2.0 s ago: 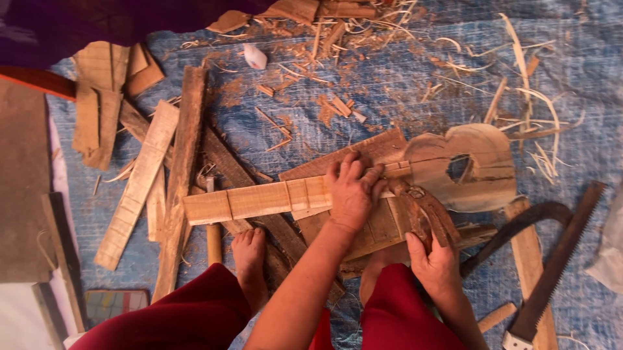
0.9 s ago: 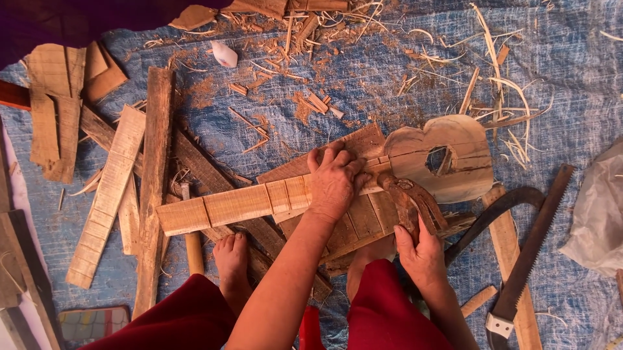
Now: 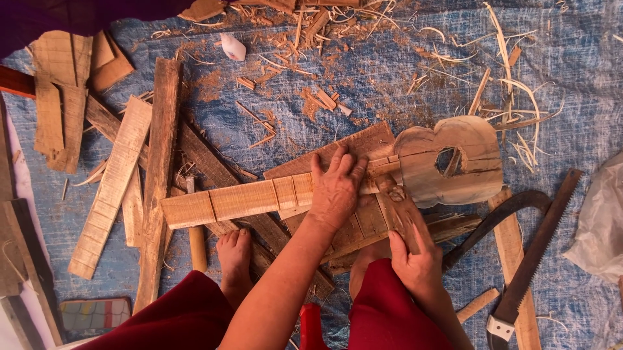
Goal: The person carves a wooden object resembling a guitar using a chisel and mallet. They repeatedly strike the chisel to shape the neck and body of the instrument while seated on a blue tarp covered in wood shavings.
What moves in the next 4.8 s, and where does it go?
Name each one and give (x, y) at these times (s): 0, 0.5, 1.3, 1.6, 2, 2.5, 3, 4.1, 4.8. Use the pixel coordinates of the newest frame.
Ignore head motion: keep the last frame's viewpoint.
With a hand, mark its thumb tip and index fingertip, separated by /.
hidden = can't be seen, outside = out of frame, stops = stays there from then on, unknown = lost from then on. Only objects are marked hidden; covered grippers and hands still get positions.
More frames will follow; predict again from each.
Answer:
wooden toy guitar: (362, 178) (360, 175) (357, 178) (357, 180) (356, 179) (346, 182) (335, 159) (362, 166) (359, 155)
rusty claw hammer: (409, 222) (412, 218) (412, 223) (413, 219) (420, 214) (476, 256) (498, 262) (413, 202) (385, 183)
left hand: (372, 202)/(366, 155) (374, 194)/(369, 159) (375, 195)/(365, 158) (373, 196)/(364, 160) (373, 196)/(365, 158) (365, 199)/(364, 158) (339, 192)/(364, 161) (371, 183)/(368, 175) (371, 194)/(350, 163)
right hand: (394, 233)/(402, 210) (393, 221)/(409, 193) (400, 237)/(402, 216) (401, 223)/(399, 196) (409, 218)/(411, 195) (455, 270)/(462, 255) (473, 280)/(480, 272) (399, 215)/(416, 190) (382, 202)/(385, 176)

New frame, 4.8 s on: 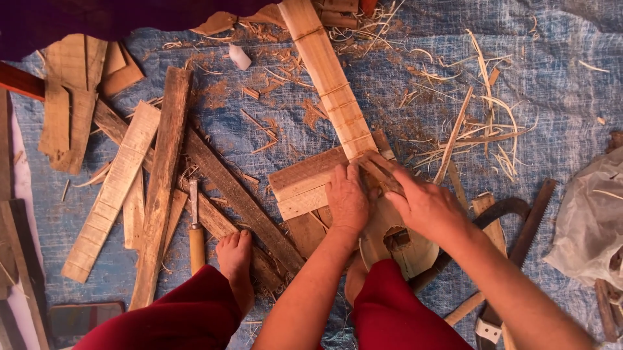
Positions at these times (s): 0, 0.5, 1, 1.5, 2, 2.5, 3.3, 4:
rusty claw hammer: (391, 180) (377, 174) (411, 194) (418, 203) (419, 208) (420, 210) (426, 213) (443, 213)
left hand: (375, 194)/(356, 165) (364, 185)/(357, 169) (375, 195)/(362, 165) (371, 191)/(359, 161) (372, 188)/(361, 162) (372, 187)/(362, 162) (379, 185)/(378, 162) (377, 175)/(356, 192)
right hand: (389, 197)/(390, 174) (390, 194)/(382, 165) (404, 210)/(415, 181) (406, 226)/(424, 202) (408, 225)/(416, 199) (409, 214)/(409, 195) (409, 220)/(433, 193) (429, 229)/(450, 202)

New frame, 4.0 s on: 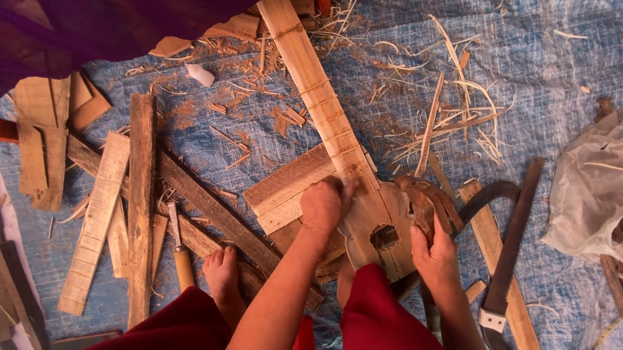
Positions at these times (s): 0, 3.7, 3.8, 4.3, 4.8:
wooden toy guitar: (349, 160) (342, 182) (342, 182) (342, 192) (331, 188)
rusty claw hammer: (426, 211) (419, 237) (414, 232) (392, 219) (385, 206)
left hand: (358, 179)/(340, 198) (314, 81)/(314, 46) (323, 136)/(318, 103) (354, 207)/(336, 177) (348, 206)/(333, 173)
right hand: (414, 228)/(431, 199) (402, 253)/(421, 238) (399, 243)/(403, 220) (383, 242)/(391, 213) (378, 226)/(381, 204)

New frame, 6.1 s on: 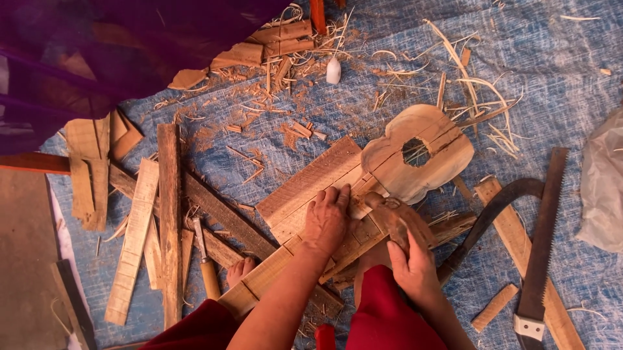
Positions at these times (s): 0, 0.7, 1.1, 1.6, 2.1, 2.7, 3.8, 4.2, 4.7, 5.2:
wooden toy guitar: (346, 202) (345, 204) (344, 201) (345, 197) (342, 200) (344, 201) (365, 199) (341, 193) (352, 198) (356, 215)
rusty claw hammer: (399, 224) (387, 218) (377, 222) (380, 214) (389, 223) (408, 243) (439, 275) (450, 280) (443, 278) (443, 287)
left hand: (361, 222)/(347, 185) (358, 221)/(346, 184) (354, 221)/(348, 186) (355, 220)/(345, 184) (353, 218)/(343, 184) (352, 218)/(344, 186) (369, 199)/(372, 193) (342, 191)/(332, 194) (356, 192)/(345, 199) (351, 207)/(364, 203)
right hand: (393, 243)/(399, 216) (383, 236)/(391, 211) (372, 239)/(377, 214) (375, 236)/(377, 211) (383, 241)/(379, 217) (394, 256)/(399, 236) (427, 290)/(443, 273) (437, 294)/(454, 277) (453, 287)/(445, 274) (361, 258)/(350, 255)

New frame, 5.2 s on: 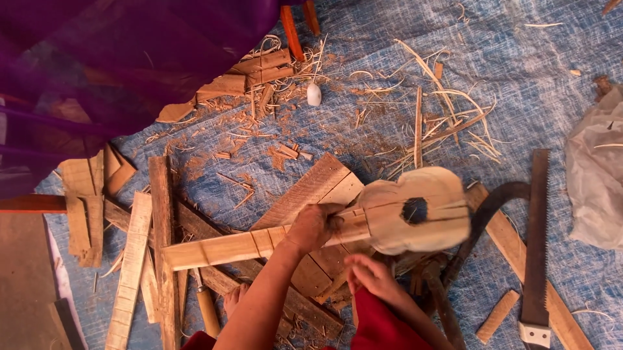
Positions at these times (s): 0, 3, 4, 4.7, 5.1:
wooden toy guitar: (346, 226) (301, 182) (301, 182) (301, 182) (352, 206)
rusty claw hammer: (436, 292) (436, 292) (436, 292) (444, 266) (549, 307)
left hand: (336, 218)/(350, 213) outside outside (297, 220)/(300, 217) (342, 226)/(342, 229)
right hand: (353, 269)/(343, 266) (350, 213)/(347, 201) (387, 207)/(385, 197) (431, 287)/(440, 282) (515, 336)/(545, 319)

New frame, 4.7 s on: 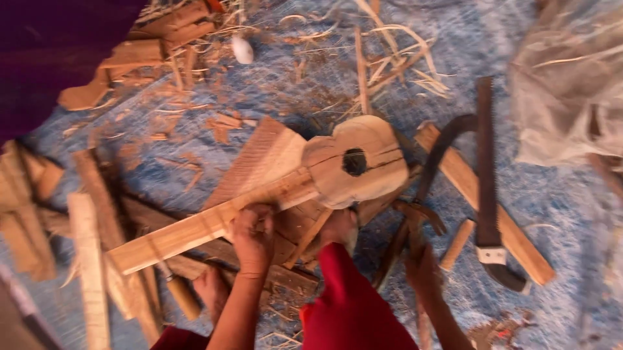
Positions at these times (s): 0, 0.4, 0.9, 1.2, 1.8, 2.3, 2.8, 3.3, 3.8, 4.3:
wooden toy guitar: (282, 192) (310, 202) (302, 207) (301, 209) (294, 212) (290, 214) (289, 215) (289, 213) (290, 216) (297, 216)
rusty claw hammer: (417, 238) (506, 272) (426, 266) (389, 255) (364, 246) (362, 242) (361, 238) (354, 244) (374, 244) (364, 250)
left hand: (268, 215)/(270, 212) (309, 217)/(309, 219) (315, 213)/(313, 214) (313, 216)/(313, 216) (314, 217)/(315, 217) (315, 215)/(316, 217) (309, 217)/(313, 225) (311, 218)/(311, 225) (317, 230)/(308, 203) (322, 224)/(310, 199)
right hand: (410, 257)/(418, 252) (478, 296)/(501, 279) (404, 278)/(403, 273) (377, 264)/(376, 239) (357, 264)/(356, 238) (358, 261)/(352, 236) (358, 260)/(358, 229) (356, 264)/(352, 235) (368, 266)/(367, 232) (364, 269)/(361, 241)

